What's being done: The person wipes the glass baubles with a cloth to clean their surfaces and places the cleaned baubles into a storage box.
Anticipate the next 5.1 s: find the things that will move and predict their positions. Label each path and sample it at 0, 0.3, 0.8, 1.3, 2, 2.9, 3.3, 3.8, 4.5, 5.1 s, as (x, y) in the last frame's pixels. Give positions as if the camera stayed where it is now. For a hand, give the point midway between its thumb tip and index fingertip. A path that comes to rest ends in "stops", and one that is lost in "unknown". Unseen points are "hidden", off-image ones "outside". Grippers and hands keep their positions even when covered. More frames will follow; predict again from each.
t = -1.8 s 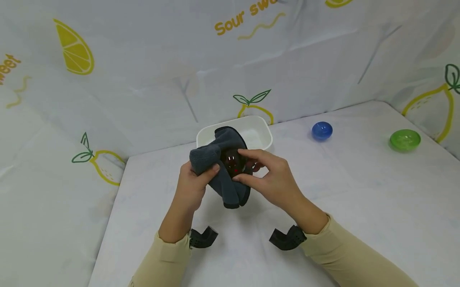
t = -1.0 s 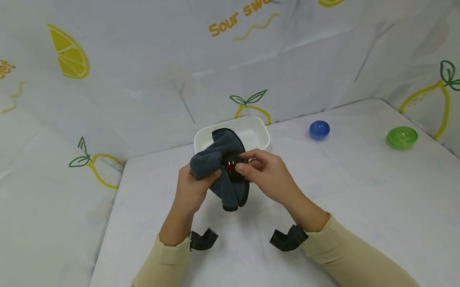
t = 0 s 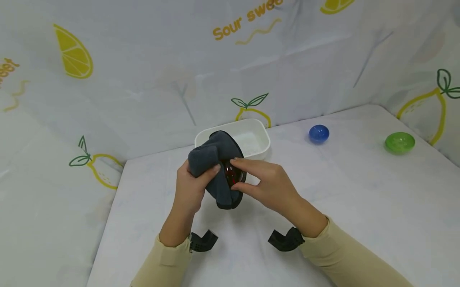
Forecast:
dark grey cloth: (216, 161) (216, 166) (218, 163) (219, 162) (222, 156) (222, 157) (217, 154) (222, 156) (229, 165) (224, 161)
red glass bauble: (234, 173) (233, 175) (234, 169) (237, 163) (239, 158) (239, 160) (233, 158) (236, 161) (242, 171) (239, 167)
left hand: (220, 160) (222, 161) (225, 162) (222, 160) (226, 162) (228, 168) (224, 165) (228, 169) (234, 175) (229, 164)
right hand: (237, 177) (236, 176) (238, 172) (244, 165) (249, 162) (253, 156) (244, 162) (245, 163) (252, 171) (246, 172)

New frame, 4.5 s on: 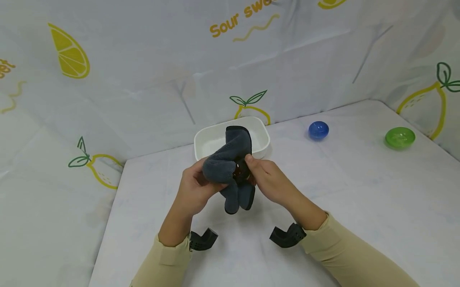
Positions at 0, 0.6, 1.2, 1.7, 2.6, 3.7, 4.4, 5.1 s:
red glass bauble: (241, 169) (238, 165) (237, 165) (241, 167) (239, 165) (240, 163) stops
left hand: (233, 173) (228, 162) (227, 162) (232, 164) (230, 168) (228, 163) stops
right hand: (251, 169) (245, 170) (245, 164) (245, 166) (244, 165) (244, 164) (244, 161) (247, 155)

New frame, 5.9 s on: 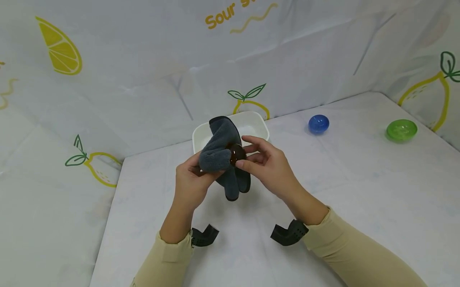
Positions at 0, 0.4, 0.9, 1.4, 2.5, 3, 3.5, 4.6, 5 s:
dark grey cloth: (222, 152) (223, 155) (223, 154) (219, 154) (223, 156) (216, 155) (216, 157) (168, 158) (177, 168)
red glass bauble: (237, 155) (238, 159) (237, 159) (235, 157) (238, 159) (235, 162) (234, 166) (221, 134) (215, 142)
left hand: (225, 159) (226, 162) (226, 161) (224, 160) (226, 163) (220, 160) (218, 159) (170, 157) (178, 170)
right hand: (244, 151) (246, 153) (243, 155) (241, 158) (244, 162) (240, 167) (239, 168) (226, 133) (218, 140)

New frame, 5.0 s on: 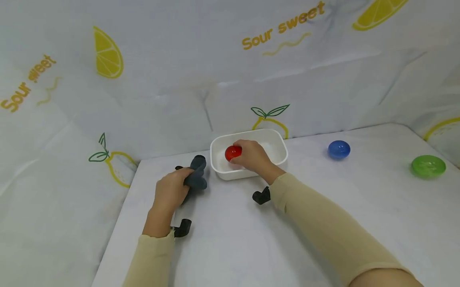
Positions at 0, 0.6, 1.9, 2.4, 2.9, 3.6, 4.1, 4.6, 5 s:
dark grey cloth: (194, 176) (198, 180) (198, 180) (199, 180) (200, 180) (201, 180) (200, 180) (182, 176) (190, 156)
red glass bauble: (234, 154) (224, 156) (220, 150) stops
blue glass bauble: (339, 150) (339, 150) (339, 150) (339, 150) (339, 150) (339, 150) (338, 148) (339, 149) (322, 146)
left hand: (195, 178) (202, 187) (202, 186) (202, 186) (202, 184) (203, 186) (202, 185) (185, 174) (192, 155)
right hand: (237, 153) (230, 156) (227, 152) (242, 141) (317, 128) (345, 145) (345, 148) (345, 149) (327, 145)

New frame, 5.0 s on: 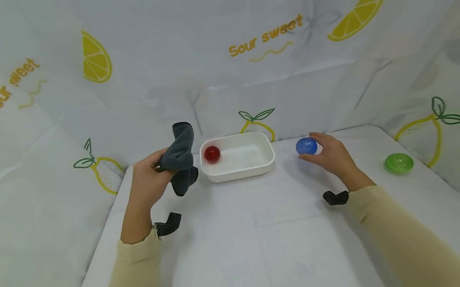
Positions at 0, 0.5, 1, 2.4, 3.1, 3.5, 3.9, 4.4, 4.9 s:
dark grey cloth: (180, 158) (217, 157) (230, 167) (236, 167) (232, 168) (231, 168) (233, 169) (230, 167) (236, 167)
blue glass bauble: (306, 147) (276, 147) (249, 162) (251, 167) (249, 170) (252, 170) (253, 170) (249, 170) (252, 167)
left hand: (182, 157) (219, 158) (235, 165) (243, 170) (237, 167) (236, 166) (241, 169) (235, 165) (241, 168)
right hand: (310, 146) (281, 151) (252, 166) (254, 172) (253, 174) (256, 172) (255, 174) (253, 173) (256, 169)

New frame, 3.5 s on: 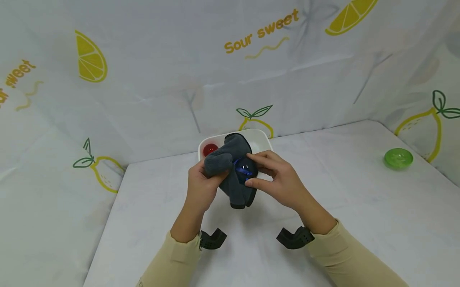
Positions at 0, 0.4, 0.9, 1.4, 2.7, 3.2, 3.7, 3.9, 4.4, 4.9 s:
dark grey cloth: (228, 166) (230, 167) (227, 164) (232, 165) (235, 163) (239, 168) (229, 163) (232, 165) (234, 169) (230, 165)
left hand: (233, 164) (237, 166) (232, 163) (238, 165) (243, 166) (247, 171) (236, 162) (240, 164) (243, 168) (234, 165)

